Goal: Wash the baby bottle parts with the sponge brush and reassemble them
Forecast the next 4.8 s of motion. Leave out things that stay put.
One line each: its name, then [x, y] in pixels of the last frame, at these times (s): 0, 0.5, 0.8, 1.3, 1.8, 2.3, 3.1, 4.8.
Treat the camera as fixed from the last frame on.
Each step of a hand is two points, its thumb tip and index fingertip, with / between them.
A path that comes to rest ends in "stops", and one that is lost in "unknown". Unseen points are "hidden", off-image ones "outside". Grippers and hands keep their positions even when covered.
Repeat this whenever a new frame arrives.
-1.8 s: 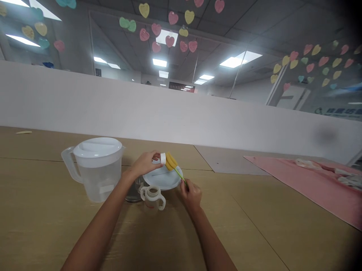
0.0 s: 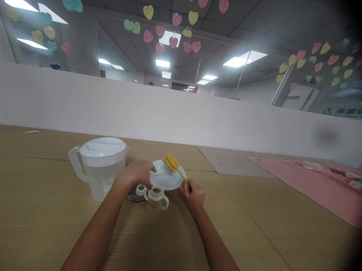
yellow sponge brush with green handle: [176, 168] [176, 169] [178, 167] [177, 163] [173, 170] [178, 175] [200, 166] [189, 188]
clear baby bottle with white handles: [156, 199] [159, 203] [161, 202] [156, 160] [152, 158] [163, 162] [159, 158] [174, 198]
thin wire straw brush: [163, 175] [163, 175] [163, 175] [163, 175] [163, 175] [163, 175] [163, 175] [171, 176]
left hand: [149, 188]/[156, 173] [162, 205]/[165, 191] [158, 208]/[166, 189] [161, 165]/[165, 152] [153, 160]/[162, 151] [167, 168]/[177, 165] [160, 160]/[166, 148] [141, 181]/[141, 181]
right hand: [185, 181]/[185, 184] [185, 181]/[185, 184] [186, 181]/[186, 182] [187, 183]/[186, 178] [185, 185]/[182, 181] [184, 185]/[182, 182] [204, 180]/[200, 181] [183, 177]/[182, 172]

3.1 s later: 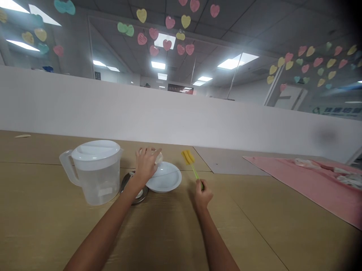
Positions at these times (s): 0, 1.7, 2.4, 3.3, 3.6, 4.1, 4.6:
yellow sponge brush with green handle: [192, 166] [180, 187] stops
clear baby bottle with white handles: [153, 160] [164, 199] stops
clear silicone nipple with straw: hidden hidden [141, 163] [158, 168] stops
thin wire straw brush: [162, 175] [165, 177] [169, 180] [161, 182] stops
left hand: [155, 161]/[161, 149] [137, 183]/[136, 183] [135, 164]/[137, 163] [156, 169]/[156, 174] [156, 169]/[157, 173] [157, 168]/[160, 171] [157, 167]/[162, 170]
right hand: [199, 180]/[195, 181] [178, 178]/[177, 172] [186, 176]/[185, 175] [164, 208]/[159, 206] [163, 208]/[158, 206] [162, 210]/[156, 209] [163, 210]/[158, 212]

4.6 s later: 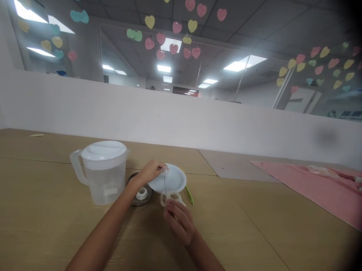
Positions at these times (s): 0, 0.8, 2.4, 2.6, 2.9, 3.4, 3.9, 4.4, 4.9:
thin wire straw brush: [165, 186] [167, 187] [170, 183] [173, 183] [174, 183] [180, 185] [175, 179] [174, 179] [180, 181]
right hand: [168, 214]/[162, 215] [170, 216]/[164, 218] [175, 208]/[170, 204] [178, 206]/[173, 200] [176, 203]/[172, 199] [184, 189]/[180, 184] [183, 191]/[178, 186] [186, 193]/[182, 190] [191, 187]/[188, 184]

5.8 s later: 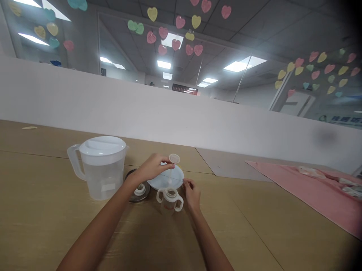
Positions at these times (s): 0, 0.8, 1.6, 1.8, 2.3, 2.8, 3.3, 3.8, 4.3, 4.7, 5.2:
white screw collar ring: [140, 190] [140, 190] [140, 190] [140, 190] [140, 190] [142, 184] [181, 188] [182, 189] [190, 186] [184, 183] [172, 187]
clear silicone nipple with straw: [174, 160] [180, 169] [179, 174] [178, 174] [171, 190] [171, 190] [174, 187] [177, 183] [182, 181] [180, 180] [174, 185]
left hand: [175, 165]/[174, 168] [182, 175]/[177, 180] [180, 177]/[171, 182] [179, 178]/[172, 184] [147, 184]/[149, 181] [140, 181]/[144, 178] [170, 186]/[174, 190] [179, 175]/[178, 181] [185, 175]/[184, 181] [181, 178]/[184, 177] [169, 201]/[185, 184]
right hand: [185, 179]/[183, 180] [186, 180]/[183, 180] [185, 179]/[182, 180] [185, 180]/[182, 180] [186, 179]/[184, 179] [192, 178]/[190, 177] [175, 191]/[182, 180] [176, 190]/[184, 181] [178, 187]/[188, 179] [177, 186]/[185, 178] [172, 191]/[174, 184]

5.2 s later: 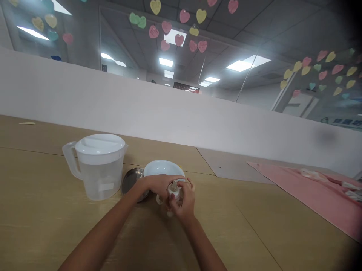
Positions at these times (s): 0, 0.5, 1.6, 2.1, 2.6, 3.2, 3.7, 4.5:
left hand: [169, 203]/[185, 186] [170, 208]/[184, 188] [168, 199]/[177, 189] [170, 206]/[181, 187] [171, 206]/[181, 188] [171, 205]/[182, 185] [168, 204]/[183, 184] [141, 176]/[144, 173]
right hand: [172, 193]/[174, 186] [176, 193]/[179, 192] [174, 201]/[171, 201] [183, 193]/[179, 191] [177, 190]/[176, 183] [175, 197]/[177, 188] [170, 194]/[171, 189] [168, 194]/[170, 183]

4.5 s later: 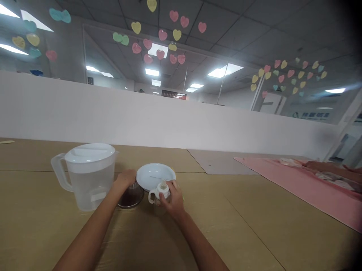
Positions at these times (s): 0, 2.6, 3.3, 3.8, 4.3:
clear dome bottle cap: [134, 183] [162, 182] [159, 167] [158, 176] [165, 182]
left hand: [134, 180]/[136, 178] [167, 187]/[165, 178] [163, 171]/[162, 161] [159, 181]/[162, 172] [169, 192]/[168, 176]
right hand: [161, 192]/[162, 183] [156, 190]/[169, 176] stops

